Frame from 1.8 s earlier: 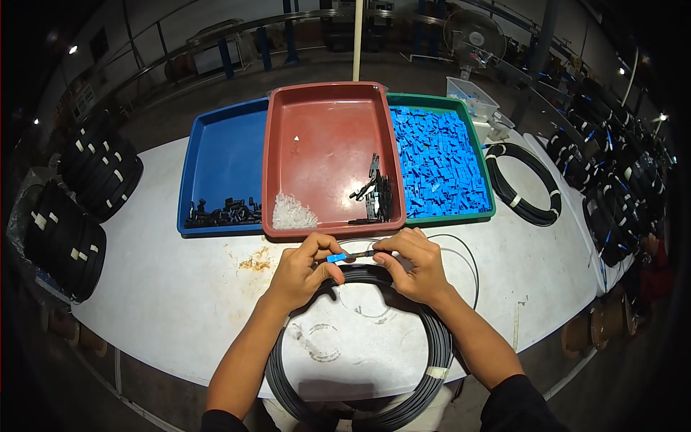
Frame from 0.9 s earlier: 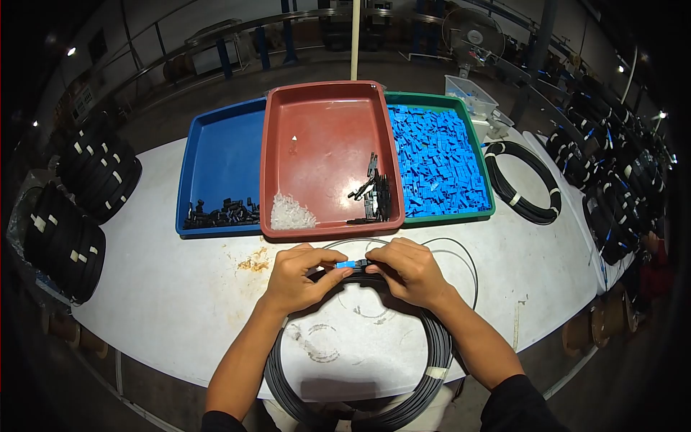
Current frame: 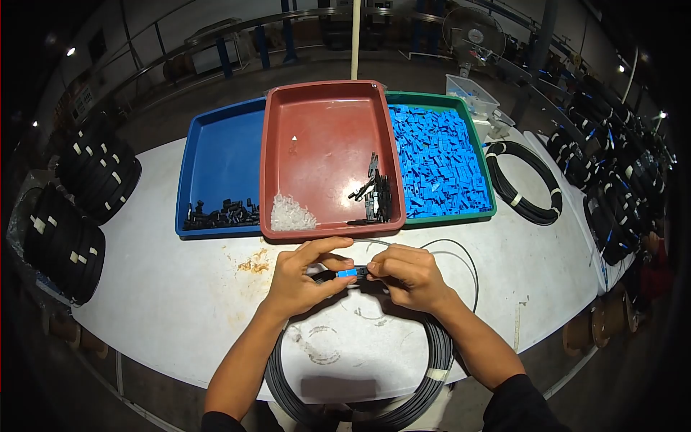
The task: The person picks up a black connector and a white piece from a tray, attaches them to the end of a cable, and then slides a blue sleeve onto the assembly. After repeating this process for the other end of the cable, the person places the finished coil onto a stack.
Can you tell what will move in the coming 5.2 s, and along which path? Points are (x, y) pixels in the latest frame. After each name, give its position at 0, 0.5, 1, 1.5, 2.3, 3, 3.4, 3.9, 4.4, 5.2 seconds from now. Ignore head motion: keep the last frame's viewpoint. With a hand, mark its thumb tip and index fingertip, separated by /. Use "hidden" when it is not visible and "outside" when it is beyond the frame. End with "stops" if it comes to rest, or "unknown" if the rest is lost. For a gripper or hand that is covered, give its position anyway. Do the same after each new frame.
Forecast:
left hand: (351, 278)/(349, 239) (353, 280)/(354, 238) (357, 279)/(360, 254) (356, 279)/(359, 269) stops

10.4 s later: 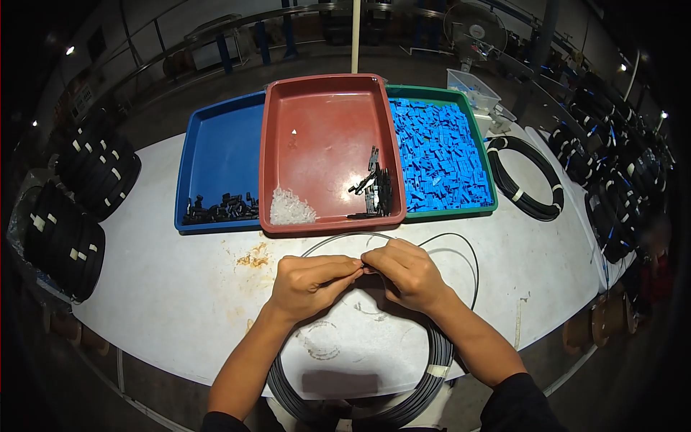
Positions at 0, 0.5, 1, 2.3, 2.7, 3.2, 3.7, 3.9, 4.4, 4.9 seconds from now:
blue-sleeved cable connector: hidden hidden (344, 267) (345, 267) (345, 266) (344, 264) (333, 258) (316, 252) (296, 258) (269, 291)
left hand: (359, 271)/(360, 259) (353, 279)/(359, 268) (353, 273)/(346, 227) (354, 272)/(346, 229) (353, 271)/(346, 228) (352, 269)/(343, 229) (339, 264)/(329, 228) (322, 259)/(313, 230) (296, 264)/(293, 238) (271, 262)/(281, 243)
right hand: (377, 274)/(366, 258) (367, 267)/(364, 261) (372, 265)/(367, 258) (373, 263)/(369, 257) (374, 262)/(370, 256) (376, 260)/(371, 254) (378, 260)/(376, 248) (395, 245)/(391, 234) (379, 261)/(375, 245) (336, 291)/(339, 260)

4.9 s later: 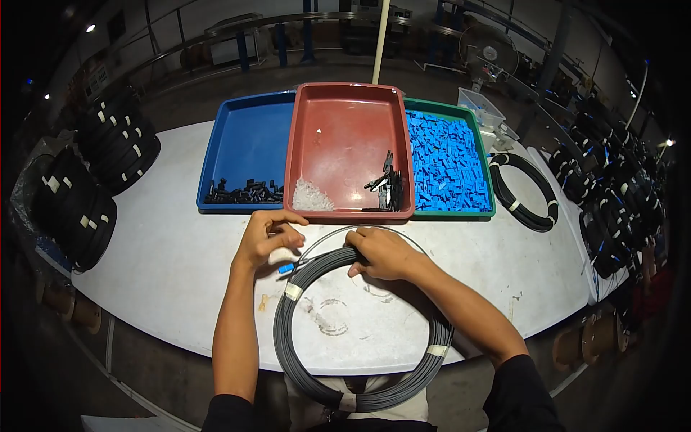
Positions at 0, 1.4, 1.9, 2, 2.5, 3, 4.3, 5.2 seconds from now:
black cable coil with blue connectors: (363, 328) (432, 306) (430, 290) (428, 290) (415, 293) (406, 291) (386, 309) (388, 312)
blue-sleeved cable connector: (286, 269) (545, 220) (531, 215) (531, 214) (522, 229) hidden hidden hidden
left hand: (295, 238)/(303, 224) (373, 281)/(375, 227) (359, 270)/(356, 212) (358, 270)/(353, 211) (346, 272)/(351, 212) (333, 280)/(341, 212) (327, 284)/(337, 239) (298, 277)/(300, 260)
right hand: (348, 273)/(352, 246) (444, 207)/(447, 183) (452, 211)/(446, 196) (451, 210)/(443, 196) (445, 219)/(438, 198) (404, 249)/(405, 224) (398, 210)/(402, 211) (446, 244)/(439, 239)

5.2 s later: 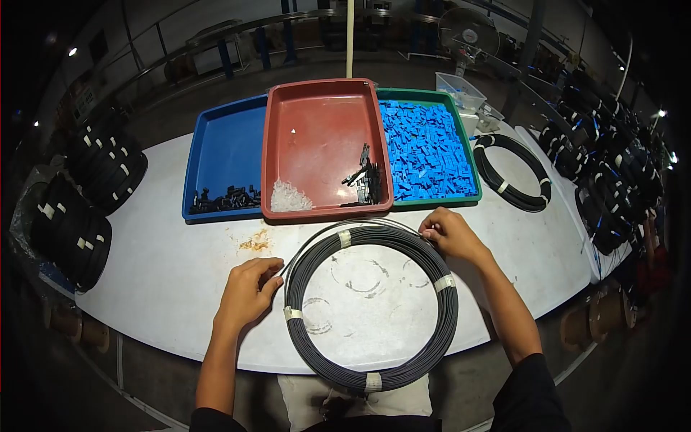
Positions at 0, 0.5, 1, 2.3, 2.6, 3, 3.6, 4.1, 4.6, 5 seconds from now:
black cable coil with blue connectors: (371, 308) (372, 309) (374, 309) (552, 148) (533, 146) (527, 150) stops
left hand: (278, 278)/(280, 262) (268, 281)/(271, 264) (286, 318)/(280, 301) (503, 160)/(489, 131) (489, 151)/(478, 132) (486, 154)/(478, 133) (488, 154)/(480, 133) (490, 155)/(479, 136) (487, 155)/(479, 134) (494, 151)/(477, 135)
right hand: (430, 233)/(423, 229) (448, 250)/(438, 239) (454, 284)/(451, 270) (580, 199)/(589, 180) (555, 183)/(564, 165) (548, 186)/(556, 169) (546, 188)/(554, 171) (546, 188)/(554, 171) (546, 186)/(554, 170) (545, 184)/(554, 178)

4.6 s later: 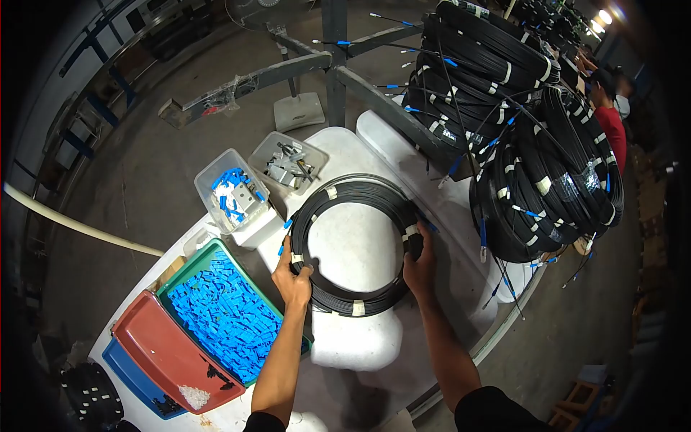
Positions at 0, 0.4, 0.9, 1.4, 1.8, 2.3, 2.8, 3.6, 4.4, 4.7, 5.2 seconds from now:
black cable coil with bare ends: (79, 391) (79, 391) (79, 391) (79, 391) (79, 391) (79, 391) (76, 388) outside outside outside (272, 431)
left hand: (306, 269)/(286, 236) (311, 262)/(285, 239) (307, 259)/(285, 240) (292, 362)/(267, 330) outside unknown
right hand: (409, 253)/(419, 223) (404, 257)/(423, 226) (406, 257)/(418, 230) (415, 308)/(418, 295) outside (80, 399)/(83, 394) (74, 389)/(68, 368) outside outside/(272, 430) outside/(277, 427) (236, 409)/(237, 404)

